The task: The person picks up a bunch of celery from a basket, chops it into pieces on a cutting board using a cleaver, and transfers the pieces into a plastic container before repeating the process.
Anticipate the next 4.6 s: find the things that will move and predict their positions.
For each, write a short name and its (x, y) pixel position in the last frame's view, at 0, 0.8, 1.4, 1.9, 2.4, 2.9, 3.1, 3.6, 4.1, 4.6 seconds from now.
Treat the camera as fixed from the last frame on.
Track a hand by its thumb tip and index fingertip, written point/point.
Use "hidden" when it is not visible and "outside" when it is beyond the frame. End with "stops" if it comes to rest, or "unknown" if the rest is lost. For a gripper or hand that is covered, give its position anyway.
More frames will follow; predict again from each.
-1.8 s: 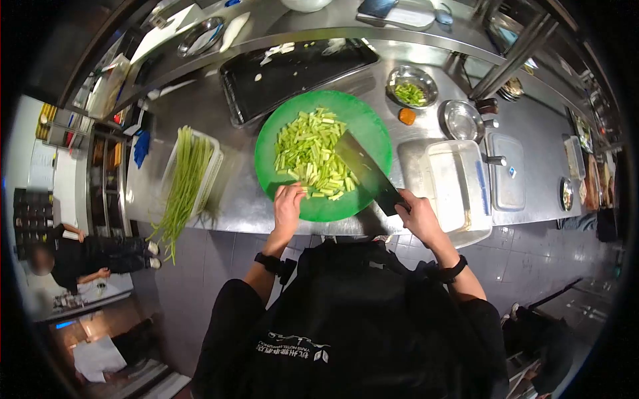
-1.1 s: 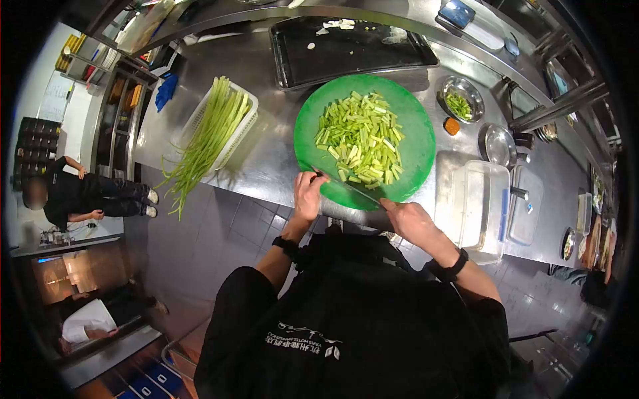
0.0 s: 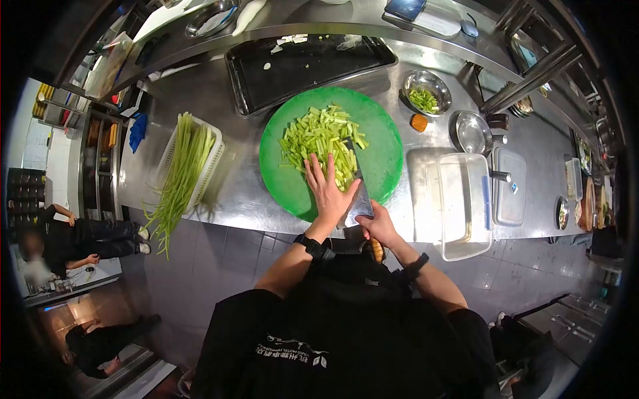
cleaver with wooden handle: (358, 190) (385, 187) (497, 218) (472, 183) (450, 164) (387, 159) (369, 149) (336, 179) (388, 179) (471, 199)
pile of chopped celery: (321, 146) (351, 142) (482, 187) (434, 185) stops
clear plastic container: (464, 204) (464, 204) (464, 204) (445, 195) (435, 187) stops
left hand: (358, 181)/(330, 153) (387, 177)/(372, 146) (487, 212)/(484, 181) (442, 181)/(442, 153) (397, 170)/(402, 163) (289, 156)/(271, 143) (305, 144)/(287, 124) (324, 156)/(304, 134) (381, 153)/(360, 123) (430, 167)/(425, 148)
right hand: (356, 219)/(358, 208) (381, 220)/(383, 207) (495, 254)/(497, 248) (479, 218)/(477, 211) (451, 204)/(452, 196) (390, 196)/(396, 185) (372, 183)/(377, 172) (335, 207)/(341, 195) (386, 215)/(391, 200) (469, 237)/(473, 226)

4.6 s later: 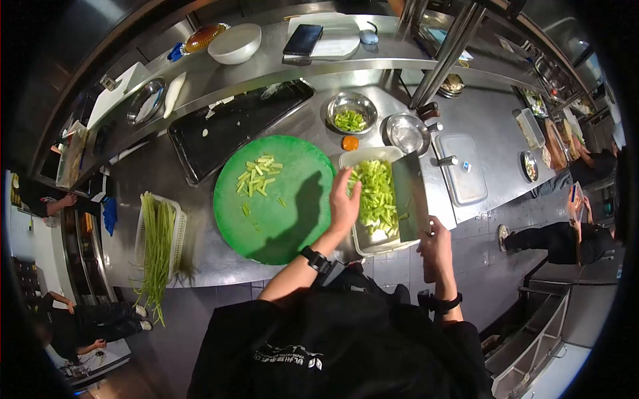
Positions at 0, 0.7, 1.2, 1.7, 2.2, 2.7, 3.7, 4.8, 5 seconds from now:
cleaver with wooden handle: (410, 198) (311, 174) (276, 189) (259, 215) (360, 197) (412, 195) (317, 204) (252, 211) (253, 211)
left hand: (360, 184)/(351, 168) (250, 194)/(228, 177) (261, 191)/(247, 168) (255, 207)/(240, 194) (369, 191)/(340, 161) (407, 203)/(407, 192) (318, 214)/(320, 225) (245, 218)/(249, 223) (245, 218)/(250, 222)
right hand: (420, 233)/(422, 222) (316, 204)/(321, 193) (292, 213)/(291, 205) (269, 242)/(269, 232) (376, 239)/(378, 224) (429, 232)/(429, 221) (391, 232)/(387, 214) (269, 257)/(280, 217) (276, 255)/(282, 215)

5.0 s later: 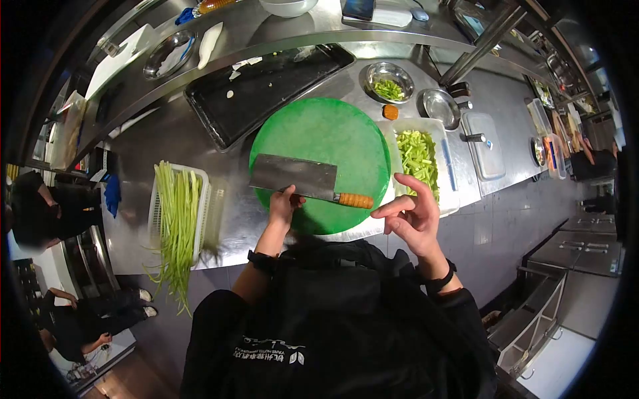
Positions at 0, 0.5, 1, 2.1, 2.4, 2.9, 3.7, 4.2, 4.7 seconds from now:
cleaver with wooden handle: (295, 178) (300, 175) (307, 173) stops
left hand: (293, 184)/(297, 189) (302, 184)/(307, 187) (248, 195)/(250, 194) (162, 195)/(161, 194) (161, 194)/(159, 193) (155, 182)/(155, 184) (201, 158)/(200, 153) (199, 221)/(162, 203) (182, 219)/(172, 211)
right hand: (386, 218)/(394, 174) (386, 191)/(388, 158) (363, 214)/(350, 187) (361, 204)/(355, 181) (360, 205)/(355, 181) (362, 206)/(357, 181) (361, 210)/(358, 183) stops

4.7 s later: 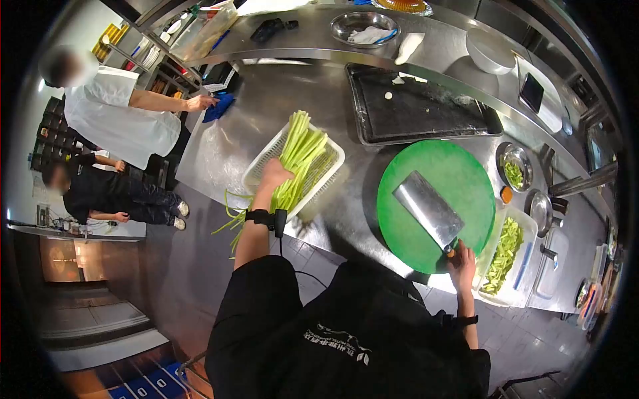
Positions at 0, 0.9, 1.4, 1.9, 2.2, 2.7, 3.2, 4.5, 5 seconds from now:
cleaver with wooden handle: (429, 209) (429, 209) (400, 188) (438, 208) (438, 229) (456, 208) (479, 240) (470, 211) (468, 212)
bunch of celery stalks: (287, 168) (266, 160) (252, 163) (275, 149) (436, 153) (490, 192) (436, 205) (431, 209) (426, 212)
left hand: (292, 178)/(284, 164) (270, 168)/(263, 146) (263, 166)/(253, 138) (278, 148)/(261, 111) (387, 140)/(374, 93) (447, 179)/(446, 140) (425, 212)/(427, 185) (436, 230)/(444, 181) (434, 225)/(438, 187)
right hand: (449, 266)/(460, 241) (451, 264)/(460, 238) (441, 246)/(430, 222) (456, 271)/(457, 249) (469, 285)/(466, 264) (465, 275)/(469, 252) (481, 293)/(483, 276) (474, 265)/(479, 246) (470, 269)/(477, 250)

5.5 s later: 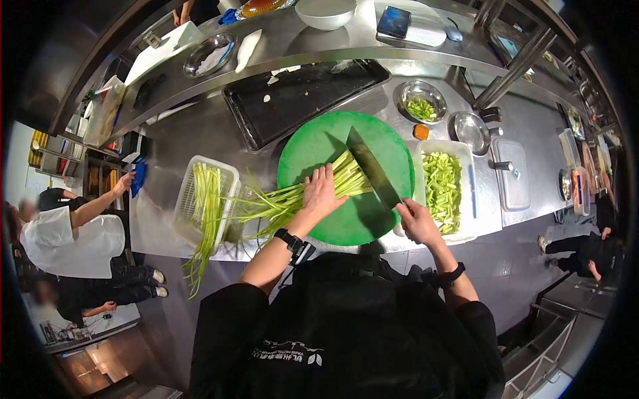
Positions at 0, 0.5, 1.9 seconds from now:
cleaver with wooden handle: (372, 168) (367, 169) (347, 161)
bunch of celery stalks: (313, 193) (314, 193) (302, 201)
right hand: (397, 207)/(397, 206) (400, 214)/(399, 209) (375, 200)/(377, 193)

